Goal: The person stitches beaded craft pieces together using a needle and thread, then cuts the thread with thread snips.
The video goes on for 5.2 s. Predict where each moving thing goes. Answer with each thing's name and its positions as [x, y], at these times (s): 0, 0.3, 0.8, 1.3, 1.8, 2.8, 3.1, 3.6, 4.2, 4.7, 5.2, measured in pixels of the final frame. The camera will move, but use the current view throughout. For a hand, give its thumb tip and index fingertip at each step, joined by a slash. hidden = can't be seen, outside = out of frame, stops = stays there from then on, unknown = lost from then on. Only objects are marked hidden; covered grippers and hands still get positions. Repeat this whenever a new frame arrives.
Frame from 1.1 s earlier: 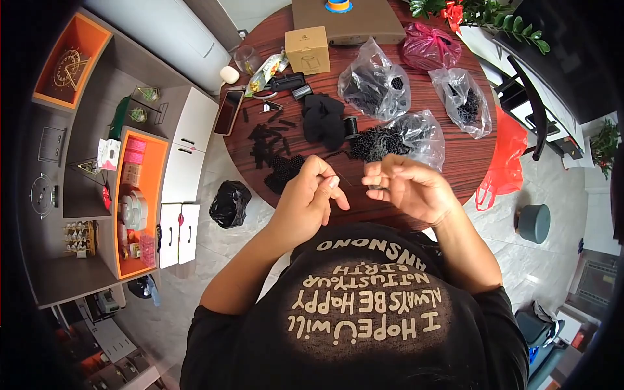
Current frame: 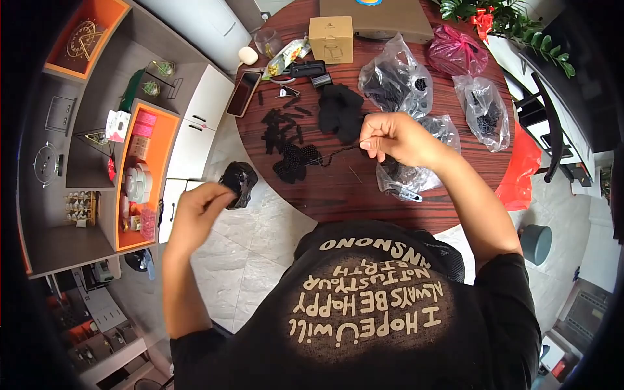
small thread snips: [405, 194] [405, 194] [405, 194] [405, 194] [405, 194] [399, 195] [407, 195] [421, 193] [391, 200] [399, 197] [399, 193]
thin black sewing thread: [300, 171] [287, 195] [345, 172] [348, 187] [340, 181] [358, 203] [359, 200] [355, 205] [362, 197] [371, 209] [368, 194]
left hand: [227, 199]/[229, 202] [206, 235]/[207, 234] [336, 163]/[350, 171] [333, 189]/[334, 201] [329, 177]/[331, 169] [348, 200]/[353, 203] [349, 200]/[353, 203] [346, 197]/[349, 200] [356, 199]/[358, 204] [365, 213]/[369, 221] [360, 189]/[367, 198]
right hand: [365, 145]/[369, 147] [364, 156]/[368, 155] [357, 183]/[359, 182] [370, 178]/[368, 177] [358, 186]/[357, 185] [405, 202]/[404, 194] [407, 200]/[406, 191] [422, 201]/[427, 195] [373, 192]/[368, 196] [374, 206]/[372, 203] [374, 197]/[374, 199]

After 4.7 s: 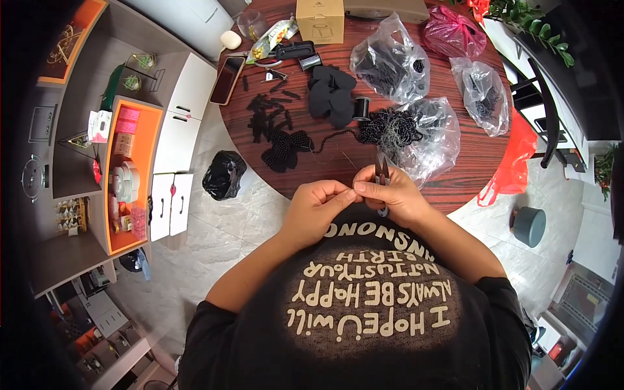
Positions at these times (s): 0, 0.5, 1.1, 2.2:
thin black sewing thread: [355, 192] [352, 177] [358, 186] [368, 188]
left hand: [349, 196]/[353, 205] [344, 172]/[351, 181] [349, 182]/[351, 187] [354, 187]/[358, 191]
right hand: [358, 189]/[356, 186] [358, 180]/[358, 182] [375, 169]/[369, 178] [384, 173]/[377, 186]

